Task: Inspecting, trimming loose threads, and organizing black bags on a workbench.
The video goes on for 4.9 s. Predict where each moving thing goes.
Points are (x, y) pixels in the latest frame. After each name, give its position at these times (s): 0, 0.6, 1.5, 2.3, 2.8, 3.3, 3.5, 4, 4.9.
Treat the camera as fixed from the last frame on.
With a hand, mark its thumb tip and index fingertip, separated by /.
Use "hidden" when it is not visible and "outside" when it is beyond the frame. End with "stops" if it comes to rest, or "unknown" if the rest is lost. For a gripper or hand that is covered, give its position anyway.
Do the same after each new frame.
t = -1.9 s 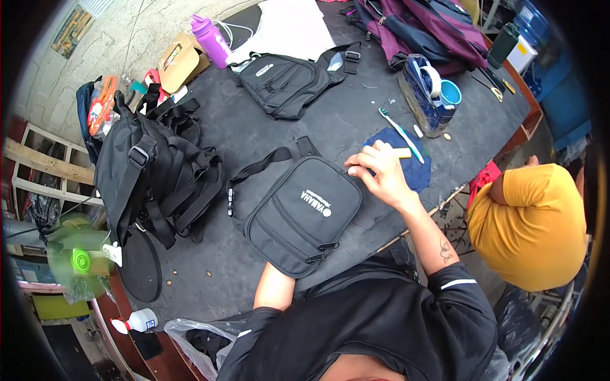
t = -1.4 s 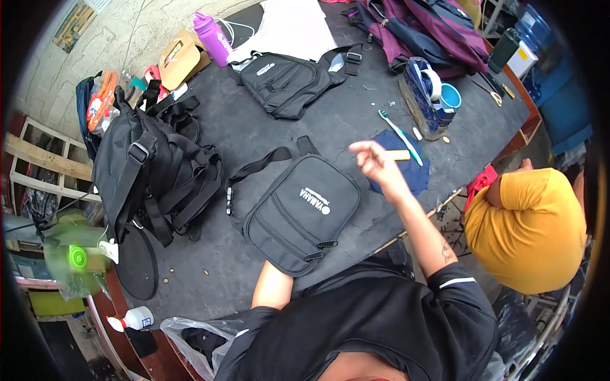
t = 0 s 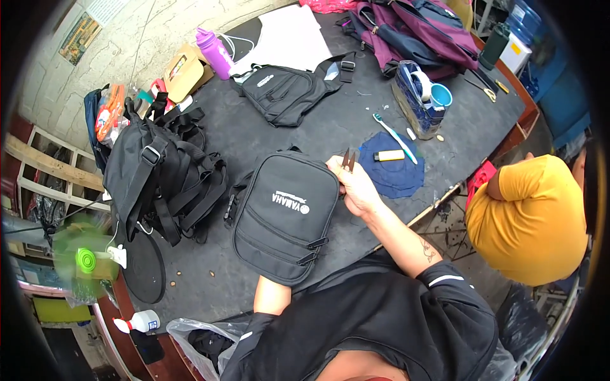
black Yamaha leg bag: (286, 215) (283, 225) (285, 229) (286, 232) (281, 232) (279, 227) (276, 223) (267, 201) (286, 200)
thread snips: (349, 160) (341, 167) (330, 177) (317, 173) (318, 187) (311, 179) (329, 183) (328, 141) (322, 115)
left hand: (325, 190)/(323, 175) (324, 197)/(321, 182) (322, 198)/(318, 184) (324, 199)/(320, 185) (323, 199)/(318, 192) (310, 201)/(306, 197) (312, 213)/(308, 208) (298, 203)/(294, 194) (277, 191)/(275, 176)
right hand: (330, 159)/(331, 175) (331, 176)/(332, 171) (333, 182)/(331, 179) (323, 174)/(328, 163) (324, 185)/(330, 179) (317, 178)/(324, 170) (332, 179)/(337, 167) (311, 154)/(308, 145) (311, 116)/(307, 131)

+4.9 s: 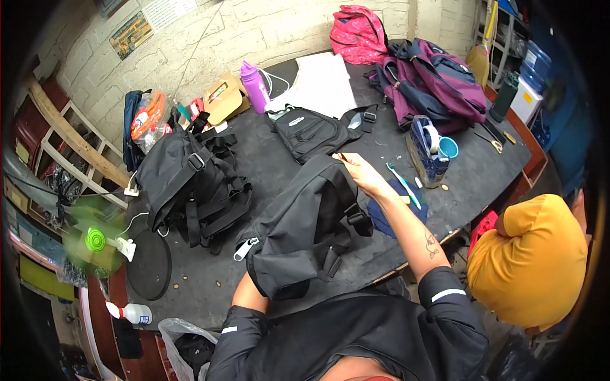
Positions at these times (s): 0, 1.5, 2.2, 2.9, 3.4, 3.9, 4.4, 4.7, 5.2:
black Yamaha leg bag: (303, 224) (318, 191) (306, 184) (320, 178) (287, 168) (292, 173) (301, 166) (304, 169) (327, 195)
left hand: (298, 213)/(298, 201) (273, 206)/(281, 192) (261, 186)/(277, 170) (274, 182)/(293, 174) (231, 181)/(252, 151) (256, 169)/(260, 150) (260, 147)/(277, 142) (275, 157)/(298, 146) (344, 203)/(343, 200)
right hand: (333, 157)/(328, 169) (369, 134)/(360, 146) (345, 120)/(318, 144) (331, 121)/(309, 126) (373, 145)/(352, 146) (371, 158)/(354, 155) (377, 149)/(356, 158) (365, 147)/(363, 153) (344, 99)/(344, 111)

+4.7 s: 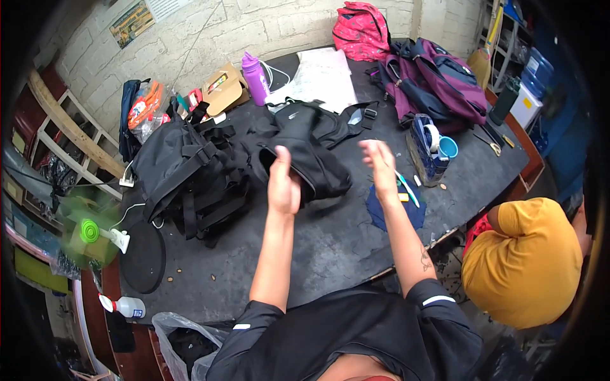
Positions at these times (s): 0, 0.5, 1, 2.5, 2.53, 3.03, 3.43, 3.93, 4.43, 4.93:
black Yamaha leg bag: (305, 162) (328, 190) (340, 181) (315, 227) (315, 227) (317, 227) stops
thread snips: hidden hidden hidden (337, 163) (337, 163) (353, 143) (350, 157) (356, 156) (338, 162) (338, 161)
left hand: (276, 149)/(300, 138) (346, 197)/(344, 195) (333, 157)/(326, 120) (335, 169)/(323, 143) (335, 169)/(323, 143) (336, 168)/(330, 154) (326, 160)/(324, 160) (328, 168)/(330, 164) (313, 158)/(313, 159) (318, 152)/(319, 157)
right hand: (367, 142)/(364, 149) (348, 94)/(348, 106) (343, 93)/(333, 102) (342, 168)/(336, 144) (342, 168)/(336, 144) (350, 153)/(340, 139) (335, 168)/(334, 147) (336, 167)/(340, 146) (342, 169)/(347, 159) (349, 161)/(354, 158)

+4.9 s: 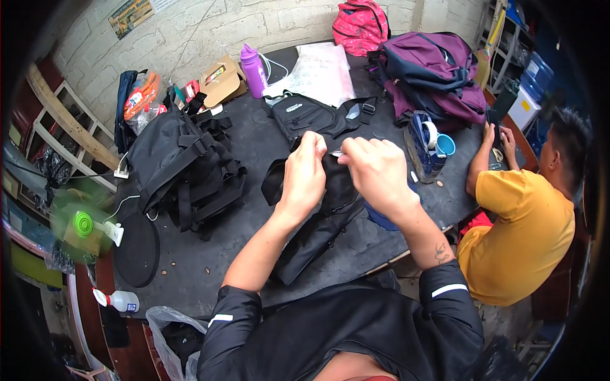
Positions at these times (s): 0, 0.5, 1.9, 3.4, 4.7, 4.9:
black Yamaha leg bag: (319, 219) (329, 199) (330, 212) (329, 207) (323, 168) (322, 174)
thread snips: (337, 153) (385, 193) (396, 202) stops
left hand: (317, 145)/(318, 149) (284, 120)/(314, 121) (330, 162)/(310, 131) (316, 148)/(313, 142) (251, 144)/(247, 145) (254, 152)/(249, 155)
right hand: (348, 154)/(353, 151) (380, 173)/(388, 168) (355, 151)/(359, 144) (320, 163)/(321, 136) (383, 133)/(389, 124) (377, 141)/(382, 135)

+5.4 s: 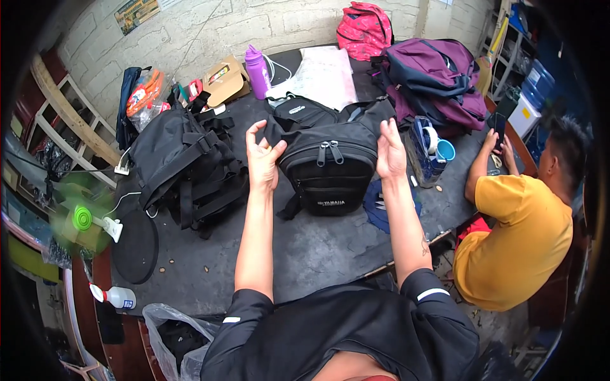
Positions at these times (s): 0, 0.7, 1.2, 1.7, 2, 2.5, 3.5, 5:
black Yamaha leg bag: (329, 167) (331, 168) (330, 184) (329, 188) (338, 181) (329, 180) (330, 165) (323, 231)
left hand: (287, 144)/(264, 121) (295, 134)/(285, 113) (329, 149)/(331, 114) (292, 144)/(287, 127) (284, 152)/(279, 136) (283, 141)/(274, 127) (254, 120)/(270, 112) (302, 174)/(298, 178)
right hand: (380, 125)/(383, 115) (363, 129)/(362, 118) (340, 157)/(331, 149) (380, 136)/(367, 136) (396, 127)/(387, 126) (389, 121)/(373, 120) (396, 117)/(377, 108) (304, 190)/(304, 166)

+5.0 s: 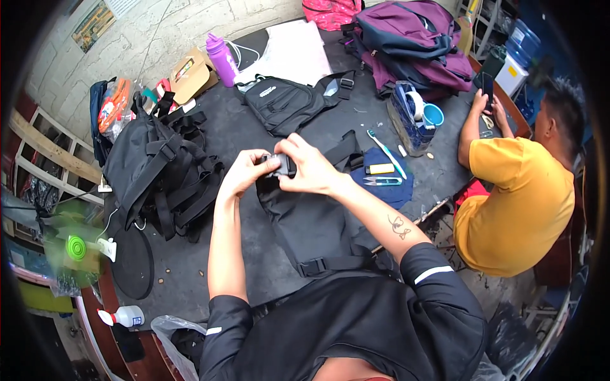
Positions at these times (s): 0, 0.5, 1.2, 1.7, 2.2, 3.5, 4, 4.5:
black Yamaha leg bag: (310, 219) (308, 220) (308, 217) (307, 216) (310, 217) (318, 209) stops
yellow lighter: (380, 169) (380, 169) (380, 169) (380, 169) (380, 169) hidden (382, 153) (358, 184)
left hand: (279, 162)/(276, 165) (288, 164)/(282, 168) (280, 150)/(277, 158) (283, 155)/(280, 161) (293, 152)/(293, 159) (342, 143)/(331, 125) (327, 132)/(328, 120) (326, 123)/(328, 121)
right hand: (283, 179)/(279, 152) (290, 183)/(284, 157) (307, 158)/(309, 137) (301, 176)/(297, 142) (289, 190)/(294, 120) (348, 149)/(360, 113) (370, 159)/(376, 149) (348, 183)/(353, 183)

